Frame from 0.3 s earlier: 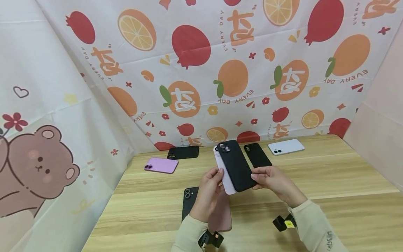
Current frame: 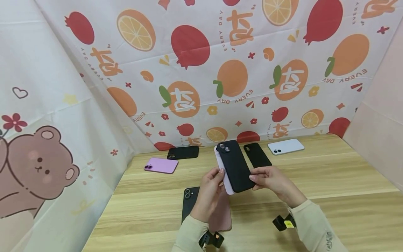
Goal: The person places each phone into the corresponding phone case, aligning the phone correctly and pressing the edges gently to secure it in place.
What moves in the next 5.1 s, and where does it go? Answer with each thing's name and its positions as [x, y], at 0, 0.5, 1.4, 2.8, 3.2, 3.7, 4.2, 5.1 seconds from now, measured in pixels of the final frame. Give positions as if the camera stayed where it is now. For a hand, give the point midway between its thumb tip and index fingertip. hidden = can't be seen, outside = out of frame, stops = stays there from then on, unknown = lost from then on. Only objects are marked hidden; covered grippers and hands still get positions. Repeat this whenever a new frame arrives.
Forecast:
pale pink phone: [224, 175] [222, 171] [224, 160] hidden hidden hidden hidden hidden
black phone case: [236, 166] [235, 167] [237, 162] [243, 158] [243, 158] [243, 157] [244, 155] [238, 160]
left hand: [215, 169] [216, 169] [220, 170] [225, 179] [225, 177] [224, 175] [224, 174] [217, 164]

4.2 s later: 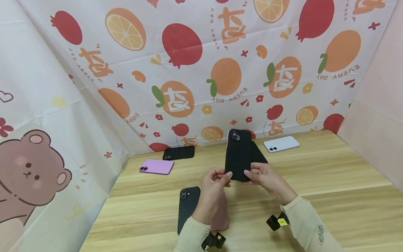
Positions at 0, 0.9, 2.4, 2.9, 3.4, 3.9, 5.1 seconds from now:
black phone case: [239, 155] [233, 159] [231, 172] [241, 180] [245, 183] [242, 186] [239, 189]
left hand: [219, 174] [211, 164] [209, 165] [220, 170] [225, 172] [219, 167] [214, 167]
right hand: [233, 172] [230, 177] [231, 171] [240, 158] [243, 158] [238, 162] [234, 165]

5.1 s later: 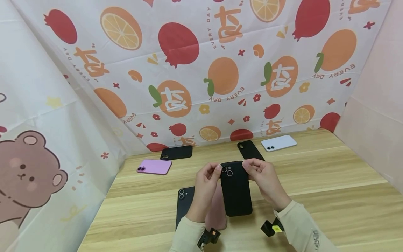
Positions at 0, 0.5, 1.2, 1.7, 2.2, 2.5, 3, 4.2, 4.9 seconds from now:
black phone case: [236, 188] [233, 190] [234, 195] [238, 192] [238, 188] [234, 185] [236, 179] [234, 172] [234, 170]
left hand: [211, 167] [212, 167] [215, 171] [215, 167] [215, 169] [211, 167] [214, 169] [212, 167] [215, 175]
right hand: [232, 164] [228, 166] [225, 169] [229, 165] [232, 162] [228, 171] stops

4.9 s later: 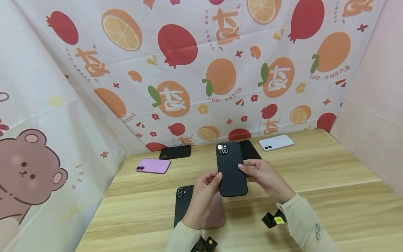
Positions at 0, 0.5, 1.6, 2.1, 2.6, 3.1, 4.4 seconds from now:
black phone case: [232, 169] [224, 166] [230, 172] [234, 181] [235, 191] [235, 195] [235, 197]
left hand: [213, 173] [206, 171] [206, 169] [212, 181] [214, 192] [215, 197] [216, 199]
right hand: [227, 167] [224, 176] [231, 169] [233, 176] [235, 188] [235, 194] [234, 197]

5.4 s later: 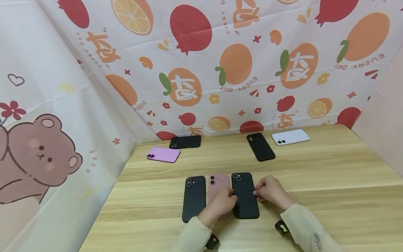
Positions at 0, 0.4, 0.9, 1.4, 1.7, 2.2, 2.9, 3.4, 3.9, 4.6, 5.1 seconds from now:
black phone case: [245, 195] [235, 193] stops
purple phone: [164, 155] [164, 155] [164, 155] [164, 155] [165, 155] [168, 155] [169, 156] [169, 157] [170, 153] [171, 144] [190, 151]
left hand: [225, 194] [219, 190] [169, 155] [147, 157] [143, 153] [143, 156] [144, 155] [145, 154] [148, 148] [147, 141] [166, 142]
right hand: [245, 194] [246, 196] [245, 197] [246, 198] [245, 190] [204, 161] [177, 150] [174, 152] [178, 155] [184, 147] [199, 146]

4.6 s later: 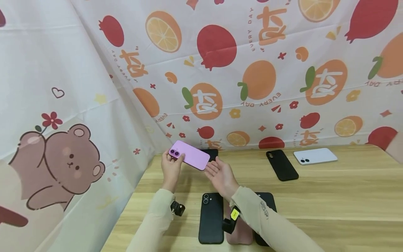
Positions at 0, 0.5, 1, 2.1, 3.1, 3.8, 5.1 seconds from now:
purple phone: [190, 155] [210, 164] [236, 181] [255, 180] [256, 180] [255, 182] [255, 185]
black phone case: [208, 154] [208, 154] [208, 154] [203, 155] [211, 160] [213, 170] [217, 165]
left hand: [166, 152] [186, 154] [214, 166] [182, 157] [197, 161] [196, 162] [204, 164]
right hand: [203, 160] [219, 160] [230, 183] [250, 182] [250, 181] [249, 184] [249, 185]

